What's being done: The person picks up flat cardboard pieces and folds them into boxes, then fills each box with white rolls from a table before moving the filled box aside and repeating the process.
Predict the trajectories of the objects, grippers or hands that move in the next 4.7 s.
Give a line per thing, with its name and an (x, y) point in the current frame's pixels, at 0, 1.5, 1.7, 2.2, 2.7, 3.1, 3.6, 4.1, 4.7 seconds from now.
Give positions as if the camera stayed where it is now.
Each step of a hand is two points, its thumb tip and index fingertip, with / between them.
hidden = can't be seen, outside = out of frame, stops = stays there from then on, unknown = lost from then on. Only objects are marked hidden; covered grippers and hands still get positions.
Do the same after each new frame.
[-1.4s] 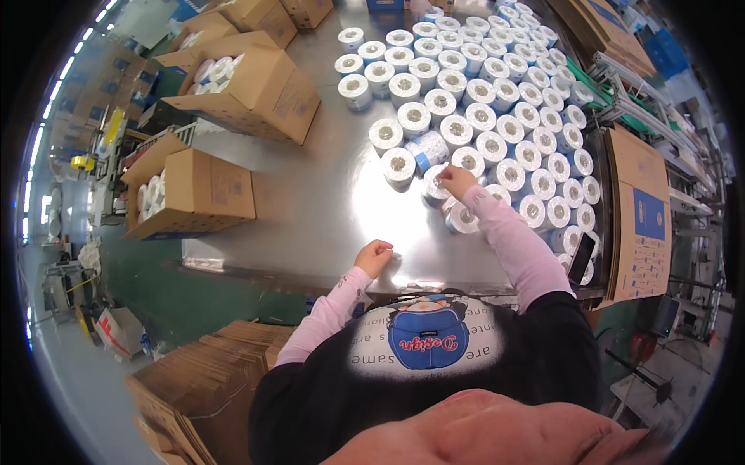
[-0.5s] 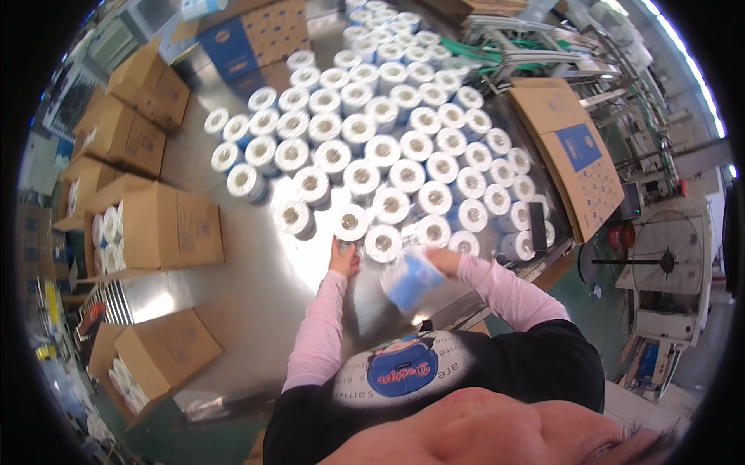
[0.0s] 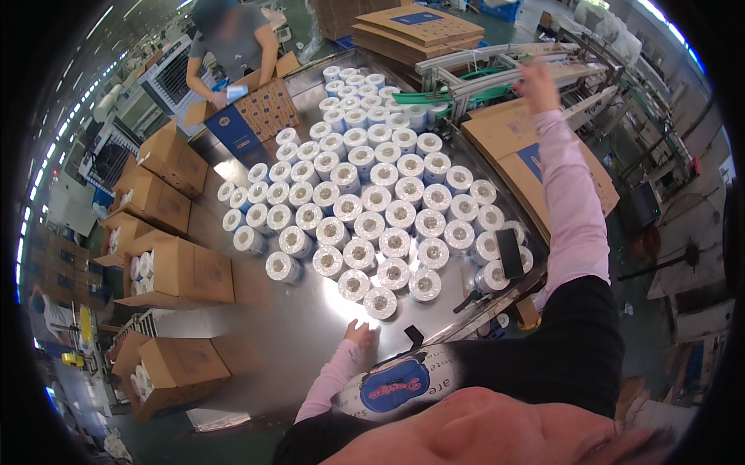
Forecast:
cardboard box with blue print: (530, 163) (283, 396) (276, 417) (276, 390) (304, 372) (310, 373) (357, 298) (278, 361) (344, 339)
left hand: (368, 323)/(355, 319) (180, 348)/(172, 342) (183, 360)/(173, 359) (196, 370)/(169, 366) (306, 447)/(277, 421) (247, 352)/(217, 343) (288, 387)/(293, 377) (392, 342)/(386, 321) (250, 344)/(252, 339)
right hand: (527, 66)/(529, 57) (388, 359)/(367, 343) (396, 398)/(353, 361) (374, 326)/(343, 323) (372, 345)/(381, 329) (333, 293)/(316, 259) (471, 210)/(461, 213) (336, 293)/(332, 254) (415, 271)/(418, 260)

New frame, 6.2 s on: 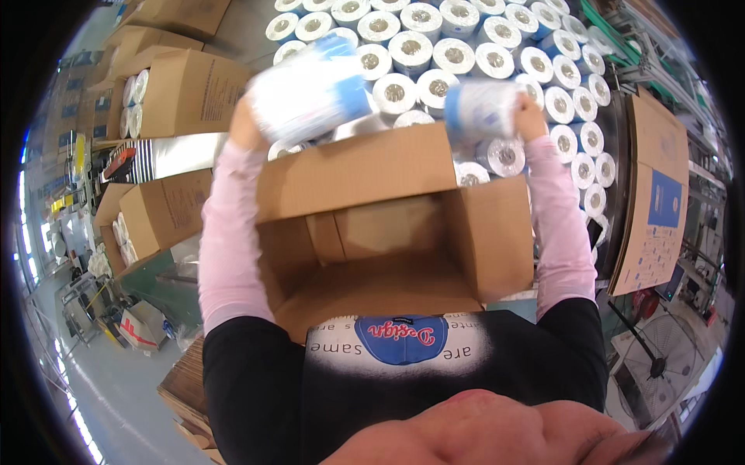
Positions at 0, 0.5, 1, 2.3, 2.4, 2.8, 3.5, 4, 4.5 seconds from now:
cardboard box with blue print: (384, 238) (384, 238) (362, 244) (357, 221) (357, 221) (352, 260) (377, 239) stops
pair of white rolls: (309, 91) (384, 240) (381, 226) stops
pair of white rolls: (483, 113) (433, 238) (421, 224) stops
pair of white rolls: hidden hidden (400, 112) (274, 270) (289, 256) (304, 247) (304, 247) (304, 247) hidden
pair of white rolls: hidden hidden hidden hidden hidden (279, 151) (285, 137) (227, 148) (286, 269)
pair of white rolls: hidden hidden hidden hidden hidden (495, 120) (507, 97) (536, 83) (327, 256)
left hand: (300, 114)/(306, 100) (387, 256)/(392, 242) (392, 134)/(397, 114) (274, 285)/(281, 275) (293, 274)/(299, 260) (315, 177)/(324, 166) (285, 158)/(290, 139) (224, 154)/(241, 124) (296, 269)/(299, 253)
right hand: (495, 111)/(497, 96) (434, 251)/(428, 238) (422, 213)/(413, 190) (349, 251)/(338, 238) (353, 254)/(342, 240) (401, 206)/(398, 199) (507, 111)/(500, 86) (540, 98)/(535, 91) (332, 274)/(315, 260)

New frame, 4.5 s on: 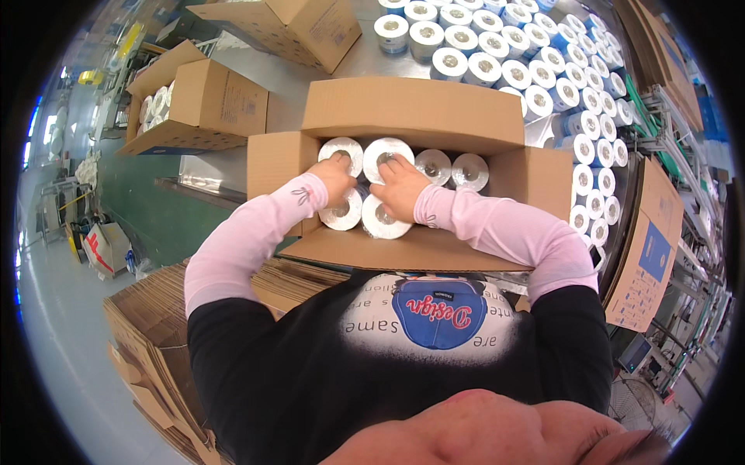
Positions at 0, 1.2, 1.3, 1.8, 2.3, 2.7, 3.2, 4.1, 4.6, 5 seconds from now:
pair of white rolls: (340, 184) (369, 181) (369, 181) (369, 181) (369, 181) (369, 181) hidden hidden hidden hidden
pair of white rolls: hidden (411, 84) (414, 90) (450, 142) (437, 189) stops
pair of white rolls: hidden (542, 202) (545, 204) (578, 162) (473, 196) (471, 203) stops
pair of white rolls: hidden hidden hidden hidden hidden (486, 89) (451, 95) (329, 160) stops
pair of white rolls: hidden hidden hidden hidden hidden (548, 234) (545, 228) (393, 175) stops
pair of white rolls: hidden hidden hidden hidden hidden hidden hidden (519, 84) (507, 100) (489, 93)
pair of white rolls: hidden hidden hidden hidden hidden hidden hidden (569, 124) (560, 138) (538, 147)
left hand: (340, 195)/(348, 182) (422, 88)/(426, 84) (423, 91)/(424, 86) (467, 121)/(480, 116) (443, 184)/(461, 169) (453, 115)/(454, 103) (455, 95)/(451, 84) (362, 134)/(375, 119) (506, 120)/(501, 103) (493, 91)/(485, 78)
right hand: (385, 204)/(374, 186) (537, 212)/(551, 192) (536, 213)/(551, 190) (592, 175)/(593, 166) (474, 209)/(470, 196) (531, 236)/(537, 223) (531, 227)/(532, 225) (448, 158)/(436, 125) (557, 146)/(551, 141) (540, 152)/(541, 144)

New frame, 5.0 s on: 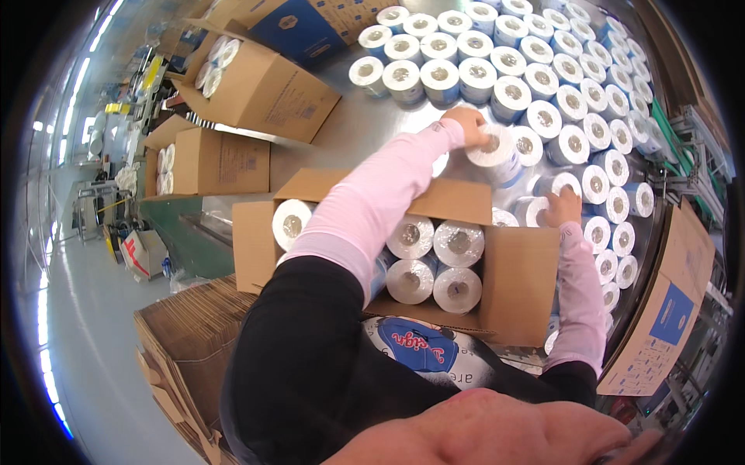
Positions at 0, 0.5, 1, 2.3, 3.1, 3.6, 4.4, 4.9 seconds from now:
cardboard box with blue print: (402, 256) (402, 256) (385, 250) (393, 254) (392, 248) (287, 185) (231, 152) (231, 152)
cardboard box with blue print: (658, 302) (658, 302) (658, 302) (658, 302) (658, 302) (658, 302) (668, 328) (683, 326)
open cardboard box of rolls: (204, 160) (204, 160) (204, 160) (194, 161) (255, 114) (270, 78) stops
pair of white rolls: (483, 145) (390, 266) (416, 261) hidden hidden hidden hidden hidden
pair of white rolls: (549, 200) (480, 283) (471, 281) hidden hidden hidden hidden hidden
left hand: (489, 142)/(484, 124) (379, 277)/(396, 263) (264, 226)/(239, 205) (202, 173)/(183, 186) (237, 145)/(252, 139) (225, 212)/(237, 209) (426, 213)/(423, 219) (529, 241)/(523, 235)
right hand: (551, 206)/(554, 196) (508, 298)/(501, 268) (537, 300)/(545, 283) (479, 294)/(483, 267) (517, 290)/(532, 264) (312, 189)/(333, 165) (612, 345)/(634, 353) (631, 375)/(645, 366)

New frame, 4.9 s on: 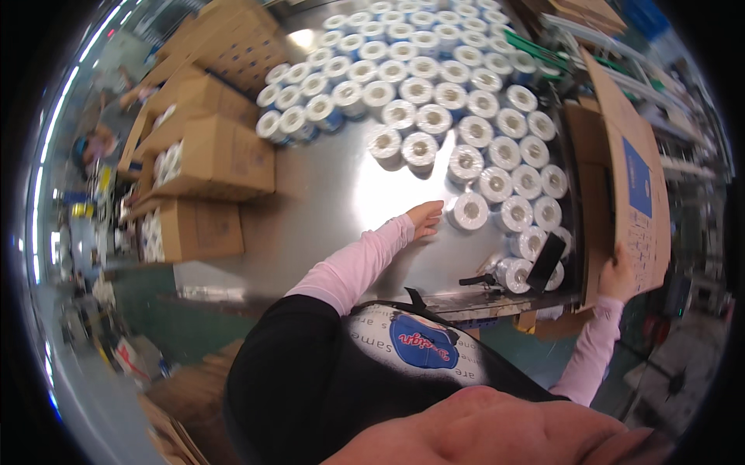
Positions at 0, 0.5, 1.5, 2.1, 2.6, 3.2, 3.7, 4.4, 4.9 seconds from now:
cardboard box with blue print: (631, 180) (453, 208) (257, 263) (264, 273) (386, 223) (315, 251) (328, 258) (328, 269) (336, 240)
pair of white rolls: hidden hidden hidden hidden hidden hidden hidden (437, 169) (458, 179)
left hand: (440, 203)/(439, 204) (293, 213)/(296, 207) (187, 190)/(176, 185) (254, 266)/(250, 244) (296, 258)/(309, 257) (289, 235)/(278, 196) (244, 234)/(247, 225) (335, 188)/(339, 173) (393, 173)/(392, 165)
right hand: (613, 260)/(620, 242) (579, 388)/(591, 353) (330, 306)/(352, 308) (322, 185)/(317, 145) (550, 216)/(555, 201) (426, 220)/(427, 169) (446, 219)/(444, 199) (350, 221)/(351, 215) (460, 192)/(448, 175)

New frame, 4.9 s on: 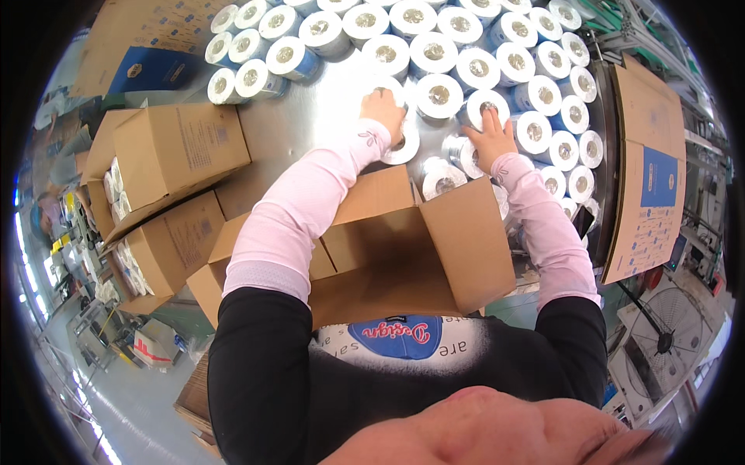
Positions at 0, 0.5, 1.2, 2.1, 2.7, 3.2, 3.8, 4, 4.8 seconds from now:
pair of white rolls: (390, 120) (260, 229) (365, 248) (345, 236) stops
pair of white rolls: (480, 131) (515, 91) (390, 222) stops
pair of white rolls: hidden hidden hidden (315, 84) (274, 283) (283, 291) hidden hidden hidden
pair of white rolls: hidden hidden hidden (568, 141) (319, 251) (316, 252) (316, 252) (316, 252) hidden
pair of white rolls: hidden hidden hidden hidden hidden hidden (292, 76) (292, 84) (265, 282)
pair of white rolls: hidden hidden hidden hidden hidden hidden (445, 88) (444, 115) (292, 278)
left hand: (399, 127)/(396, 115) (229, 232)/(255, 190) (382, 256)/(392, 235) (323, 53)/(355, 38) (289, 285)/(289, 267) (331, 80)/(319, 63) (299, 85)/(295, 74) (302, 87)/(295, 78) (277, 290)/(276, 269)
right hand: (482, 149)/(467, 126) (542, 108)/(536, 83) (475, 199)/(464, 180) (513, 168)/(513, 151) (322, 270)/(312, 261) (401, 160)/(394, 138) (446, 100)/(421, 88) (439, 126)/(434, 110) (307, 292)/(282, 280)

